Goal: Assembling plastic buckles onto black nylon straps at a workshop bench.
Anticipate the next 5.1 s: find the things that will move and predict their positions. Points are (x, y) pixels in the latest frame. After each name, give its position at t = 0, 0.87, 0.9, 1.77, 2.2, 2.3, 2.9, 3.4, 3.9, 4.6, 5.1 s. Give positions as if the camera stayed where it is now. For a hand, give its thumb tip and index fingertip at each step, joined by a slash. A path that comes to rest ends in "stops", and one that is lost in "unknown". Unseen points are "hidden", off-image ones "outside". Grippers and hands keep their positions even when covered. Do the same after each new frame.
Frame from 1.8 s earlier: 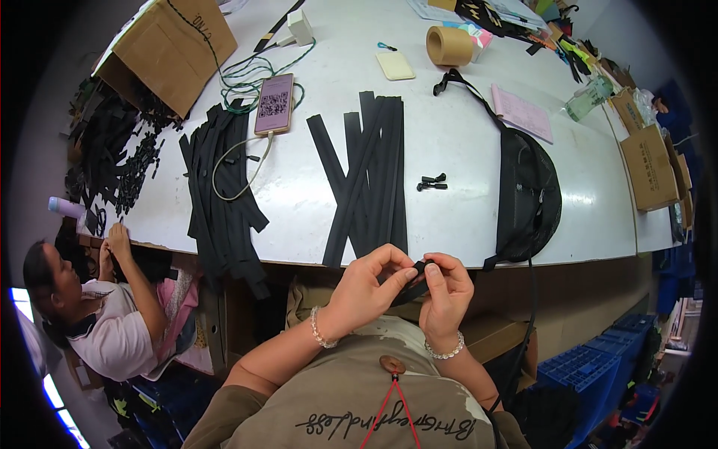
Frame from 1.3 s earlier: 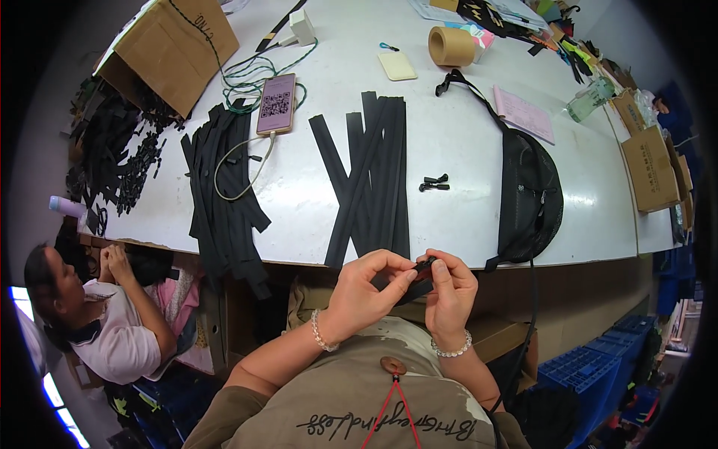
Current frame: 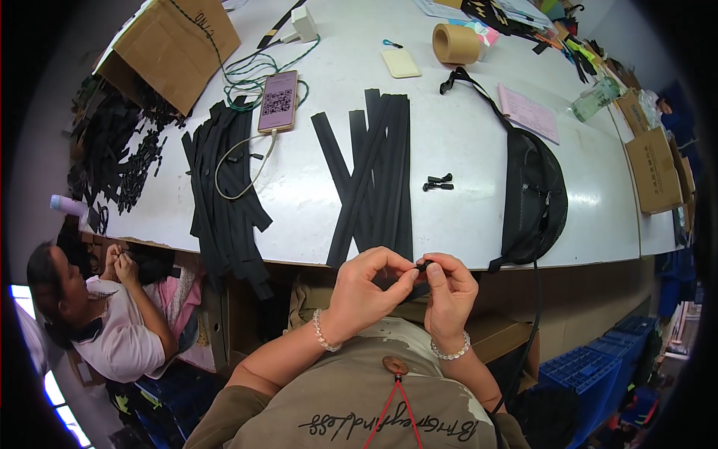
black nylon strap: (417, 288) (416, 288) (417, 289) (415, 301) (414, 298) (414, 298) (414, 299) (411, 296) (400, 269) (400, 285) (398, 291)
small black slider buckle with pull tab: (423, 264) hidden hidden (418, 266) (420, 261) (420, 260) (414, 262) (409, 260) (426, 276) hidden hidden
left hand: (413, 273)/(408, 271) (411, 275)/(411, 270) (411, 276)/(413, 271) (411, 286)/(412, 281) (409, 285)/(410, 278) (409, 285)/(410, 278) (409, 285)/(408, 281) (408, 279)/(406, 276) (399, 261)/(401, 241) (397, 271)/(409, 261) (398, 274)/(410, 267)
right hand: (431, 267)/(428, 258) (430, 267)/(427, 259) (431, 266)/(427, 259) (438, 272)/(433, 261) (431, 275)/(429, 263) (431, 276)/(429, 264) (426, 275)/(424, 265) (423, 273)/(419, 266) (413, 278)/(416, 273) (420, 276)/(418, 292) (413, 282)/(418, 294)

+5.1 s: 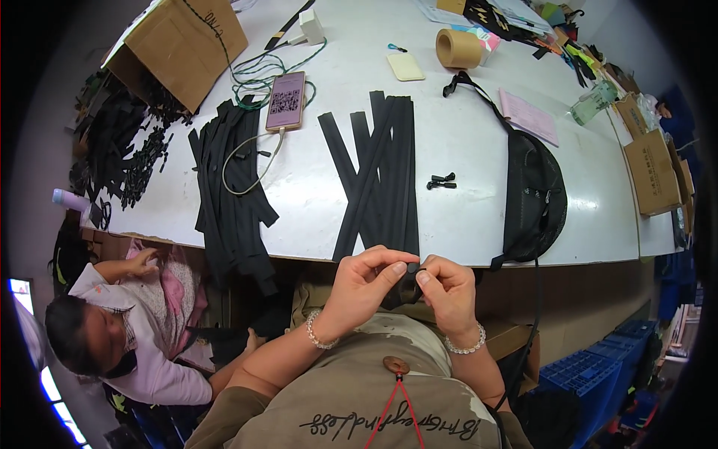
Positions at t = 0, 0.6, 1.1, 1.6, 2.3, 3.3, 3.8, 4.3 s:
left hand: (404, 268)/(416, 261) (401, 268)/(411, 263) (399, 264)/(411, 263) (403, 267)/(412, 267) (392, 257)/(402, 255) (396, 264)/(406, 261) stops
right hand: (419, 276)/(423, 288) (418, 277)/(418, 288) (414, 281)/(417, 294) (415, 279)/(419, 292) (408, 274)/(401, 287) (415, 279)/(417, 293) (410, 282)/(417, 292) (414, 277)/(411, 294)

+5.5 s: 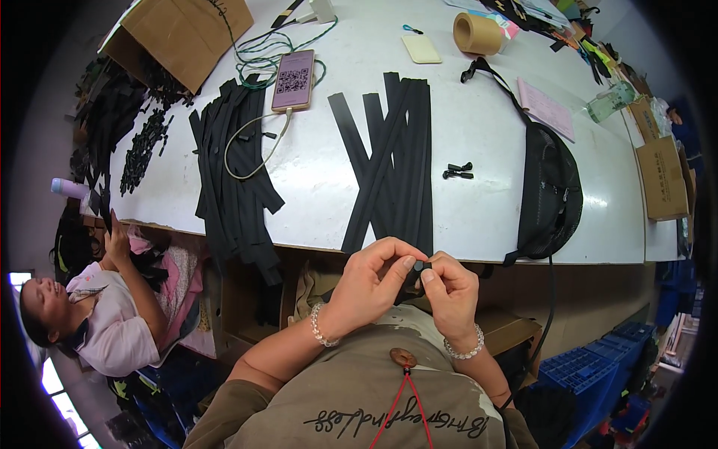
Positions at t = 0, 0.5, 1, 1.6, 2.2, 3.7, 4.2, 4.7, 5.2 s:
left hand: (410, 260)/(419, 261) (408, 261)/(416, 254) (415, 275)/(419, 246) (414, 275)/(407, 239) (414, 273)/(412, 267) (415, 270)/(412, 264) (413, 276)/(410, 269) (408, 273)/(405, 268) (406, 266)/(410, 258)
right hand: (423, 273)/(425, 285) (426, 267)/(419, 275) (430, 266)/(426, 259) (425, 267)/(425, 254) (427, 269)/(431, 261) (430, 262)/(426, 253) (429, 268)/(428, 257) (424, 269)/(421, 258) (421, 265)/(417, 252)

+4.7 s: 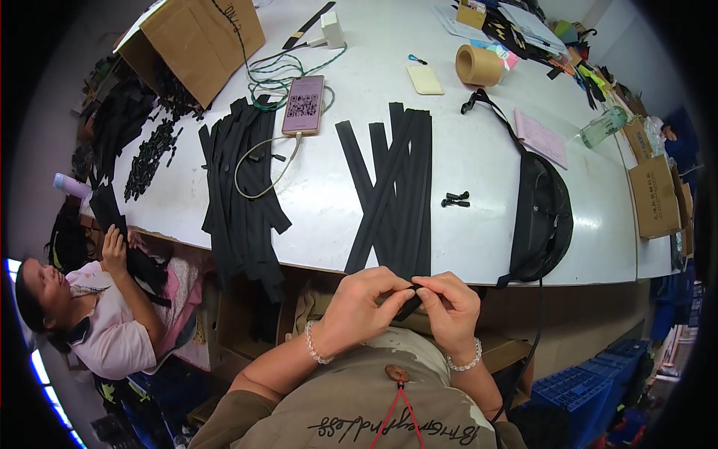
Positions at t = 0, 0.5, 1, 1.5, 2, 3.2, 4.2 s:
black nylon strap: (408, 304) (403, 299) (408, 300) (416, 305) (436, 308) (435, 306) (440, 301)
left hand: (408, 294)/(406, 290) (405, 287)/(409, 281) (408, 292)/(417, 276) (415, 296)/(419, 292) (440, 302)/(439, 303) (438, 292)/(437, 295) (439, 296)/(440, 292)
right hand: (423, 291)/(421, 280) (420, 287)/(417, 275) (422, 291)/(418, 296) (431, 297)/(428, 303) (450, 299)/(447, 301) (448, 291)/(447, 295) (452, 298)/(451, 295)

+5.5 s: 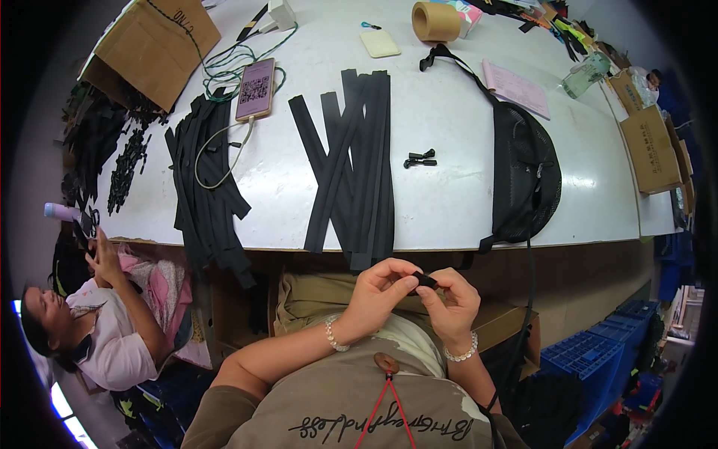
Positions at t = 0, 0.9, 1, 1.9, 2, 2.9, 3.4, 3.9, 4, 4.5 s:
black nylon strap: (423, 282) (377, 276) (374, 275) (373, 273) (374, 273) (376, 281) (371, 282) (373, 279) (375, 279) (379, 278)
left hand: (415, 284)/(419, 273) (378, 271)/(387, 263) (372, 273)/(378, 262) (375, 284)/(377, 264) (373, 279)/(377, 261) (372, 279)/(374, 268) (371, 285)/(372, 272) (374, 281)/(383, 268) (372, 279)/(384, 271) (375, 273)/(383, 266)
right hand: (422, 290)/(429, 283) (383, 278)/(390, 279) (374, 277)/(380, 276) (375, 277)/(381, 272) (373, 278)/(379, 274) (373, 282)/(383, 291) (378, 281)/(380, 279) (375, 285)/(382, 287) (373, 291)/(381, 294) (373, 289)/(383, 296)

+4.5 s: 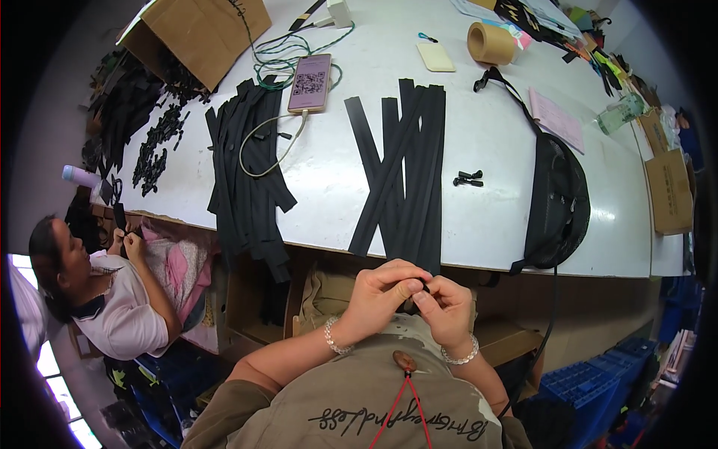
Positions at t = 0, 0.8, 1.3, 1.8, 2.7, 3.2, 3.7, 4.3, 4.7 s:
black nylon strap: (421, 288) (426, 290) (424, 295) (426, 287) (440, 290) (441, 290) (443, 292) (454, 296) (450, 296)
small black slider buckle with pull tab: hidden (434, 286) hidden hidden hidden hidden hidden hidden (454, 290)
left hand: (418, 284)/(426, 278) (417, 289)/(425, 285) (421, 293)/(422, 287) (421, 281)/(422, 277) (440, 277)/(441, 280) (439, 275)/(441, 276) (443, 275)/(445, 274) (447, 293)/(448, 288) (445, 296)/(445, 290)
right hand: (413, 298)/(421, 306) (430, 291)/(437, 283) (438, 286)/(442, 279) (435, 287)/(435, 274) (453, 277)/(451, 278) (453, 274)/(452, 276) (459, 277)/(458, 277) (459, 292)/(453, 278) (463, 289)/(459, 280)

